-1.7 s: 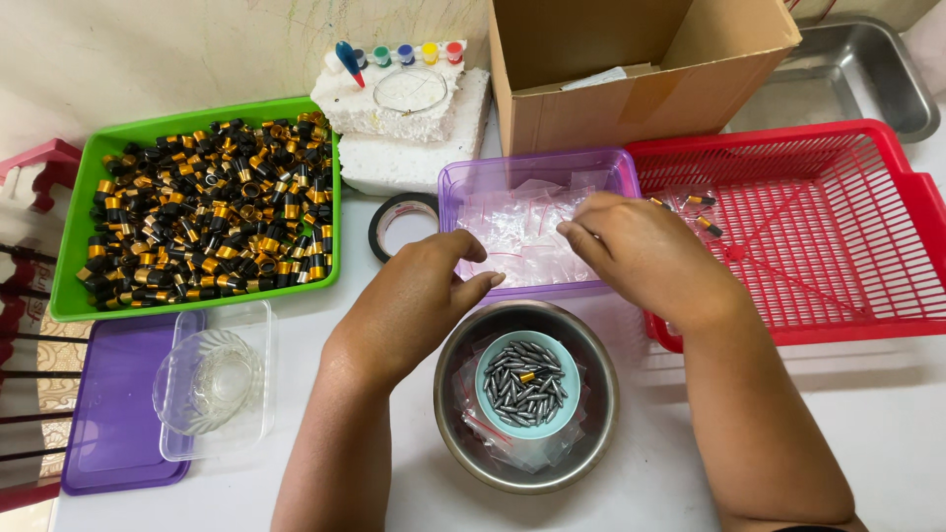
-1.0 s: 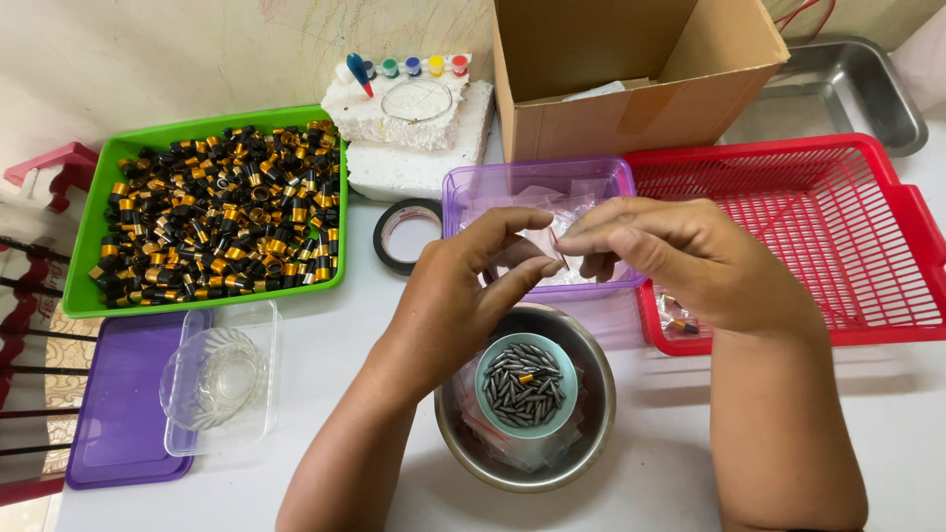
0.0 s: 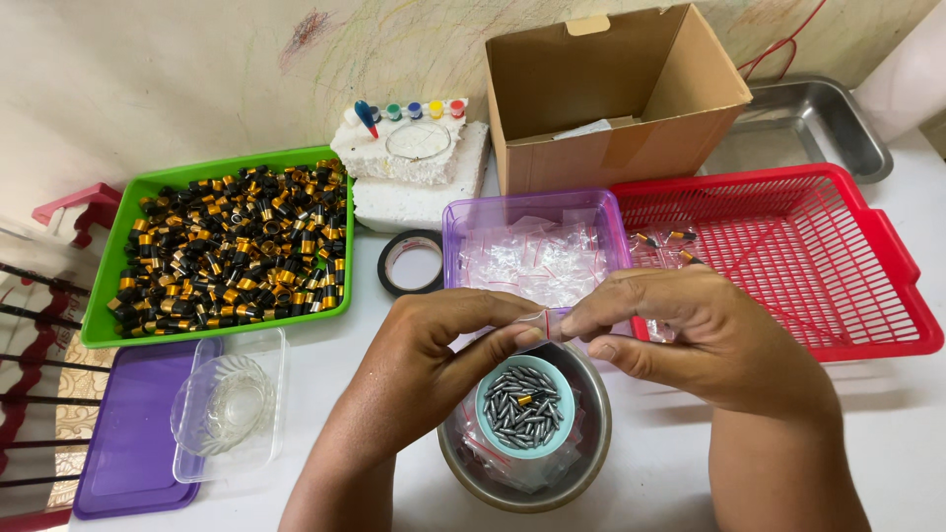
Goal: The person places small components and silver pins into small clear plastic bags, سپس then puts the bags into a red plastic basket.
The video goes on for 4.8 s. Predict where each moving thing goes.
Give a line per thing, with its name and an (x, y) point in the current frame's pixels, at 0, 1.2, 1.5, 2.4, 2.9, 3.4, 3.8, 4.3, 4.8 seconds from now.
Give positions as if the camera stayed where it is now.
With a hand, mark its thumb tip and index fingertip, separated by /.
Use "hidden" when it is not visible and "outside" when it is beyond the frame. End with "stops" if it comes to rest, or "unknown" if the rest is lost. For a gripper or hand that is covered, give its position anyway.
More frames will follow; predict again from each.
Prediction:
small clear zip bag with red stripe: (529, 325) (531, 362) (540, 364) (545, 376) (545, 372) (491, 339) (509, 362) (496, 374) (497, 385)
left hand: (536, 336)/(548, 330) (555, 376)/(553, 332) (564, 395)/(549, 337) (569, 403)/(555, 346) (564, 397)/(555, 341) (520, 359)/(510, 306) (530, 374)/(522, 329) (512, 389)/(499, 339) (517, 390)/(506, 349)
right hand: (593, 354)/(568, 333) (561, 408)/(538, 376) (586, 430)/(556, 376) (586, 431)/(565, 391) (574, 438)/(551, 385) (613, 369)/(597, 364) (535, 352)/(530, 349) (518, 408)/(525, 402) (521, 397)/(530, 401)

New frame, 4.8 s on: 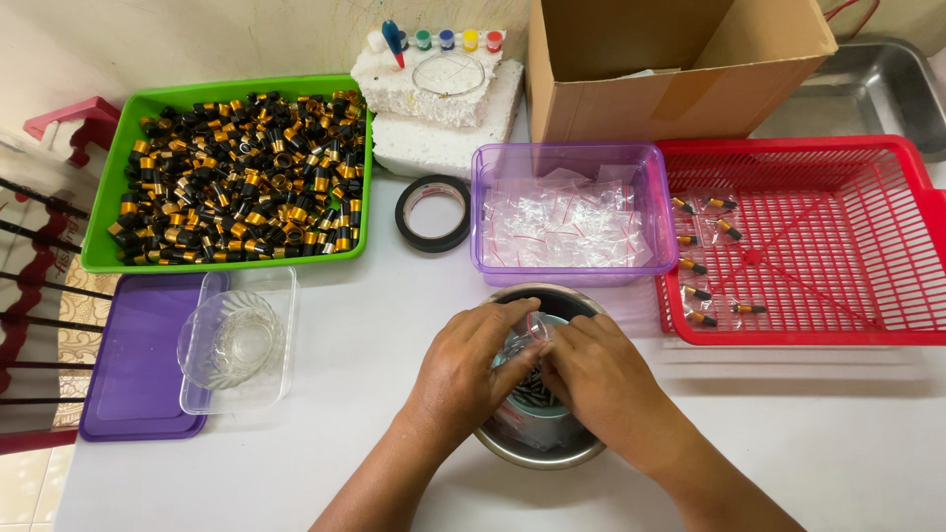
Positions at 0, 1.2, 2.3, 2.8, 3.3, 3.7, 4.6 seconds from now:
small clear zip bag with red stripe: (522, 338) (539, 345) (538, 335) (544, 327) (549, 336) (551, 354) (550, 354)
small gold and black component: hidden (559, 343) (542, 342) (541, 329) (532, 333) (560, 363) hidden
left hand: (542, 346)/(534, 302) (555, 356)/(547, 313) (548, 354)/(536, 299) (534, 338)/(539, 303) (544, 348)/(544, 315) (555, 359)/(545, 341) (561, 359)/(558, 348)
right hand: (540, 353)/(549, 358) (574, 349)/(564, 339) (568, 360)/(559, 351) (568, 357)/(561, 344) (562, 361)/(547, 347) (574, 363)/(558, 363) (573, 354)/(573, 358)

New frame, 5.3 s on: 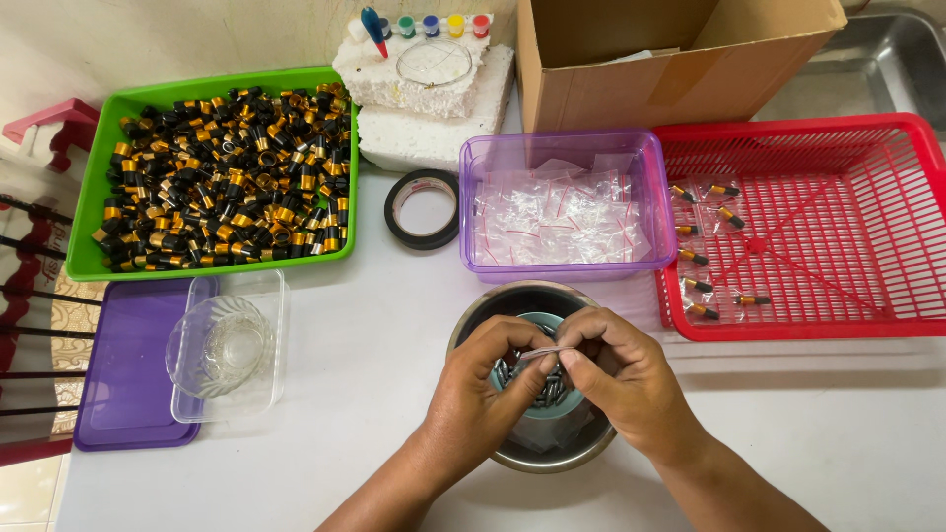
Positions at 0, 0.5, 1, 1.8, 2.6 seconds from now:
left hand: (551, 359)/(549, 351) (550, 358)/(545, 355) (542, 353)/(534, 351) (548, 359)/(538, 365) (550, 365)/(539, 369)
right hand: (565, 355)/(561, 356) (562, 358)/(559, 364) (554, 355)/(543, 358) (557, 360)/(556, 368) (559, 369)/(554, 384)

